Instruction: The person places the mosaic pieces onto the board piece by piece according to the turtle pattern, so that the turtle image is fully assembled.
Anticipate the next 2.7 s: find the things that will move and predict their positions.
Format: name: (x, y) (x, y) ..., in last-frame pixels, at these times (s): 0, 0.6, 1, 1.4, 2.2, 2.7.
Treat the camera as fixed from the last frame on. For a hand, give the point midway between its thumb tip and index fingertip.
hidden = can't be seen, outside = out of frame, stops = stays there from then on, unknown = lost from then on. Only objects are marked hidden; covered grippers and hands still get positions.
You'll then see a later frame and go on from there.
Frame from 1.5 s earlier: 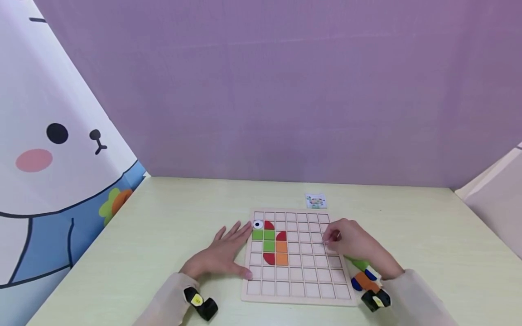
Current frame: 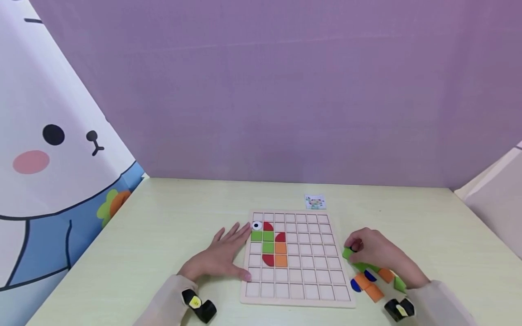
green square tile: (348, 253) (348, 254) (346, 246) (332, 238) (307, 236) (295, 235)
right hand: (347, 256) (345, 257) (344, 249) (331, 240) (305, 234) (294, 234)

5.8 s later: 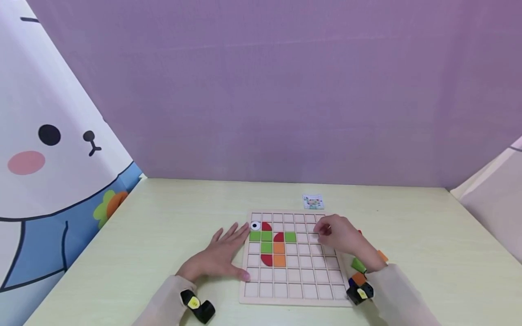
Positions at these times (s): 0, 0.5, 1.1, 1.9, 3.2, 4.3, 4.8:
orange square tile: (383, 256) hidden hidden (380, 257) (363, 245) (325, 236) (311, 238)
right hand: (315, 238) (331, 241) (352, 246) (380, 257) (365, 246) (324, 235) (311, 237)

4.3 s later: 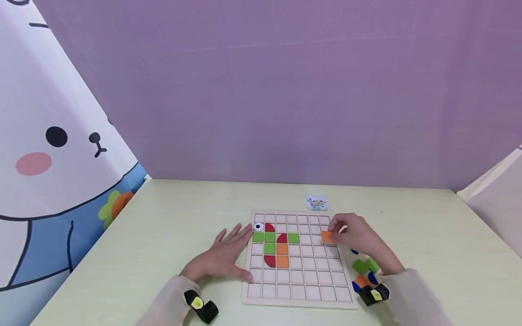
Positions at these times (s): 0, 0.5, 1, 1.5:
orange square tile: (328, 237) (314, 239) (304, 243) (297, 246)
right hand: (327, 236) (315, 238) (305, 242) (298, 244)

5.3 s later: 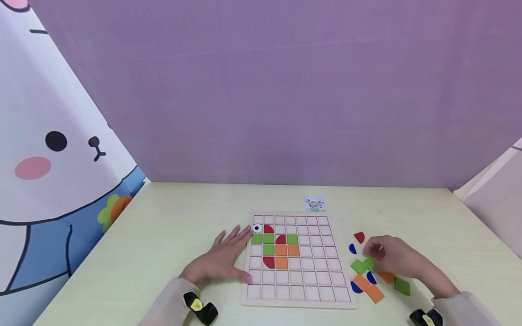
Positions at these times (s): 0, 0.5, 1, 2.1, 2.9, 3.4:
green square tile: (369, 264) (368, 259) (358, 248) (334, 240) (318, 243) (305, 247)
right hand: (368, 262) (365, 262) (356, 251) (332, 239) (317, 240) (305, 245)

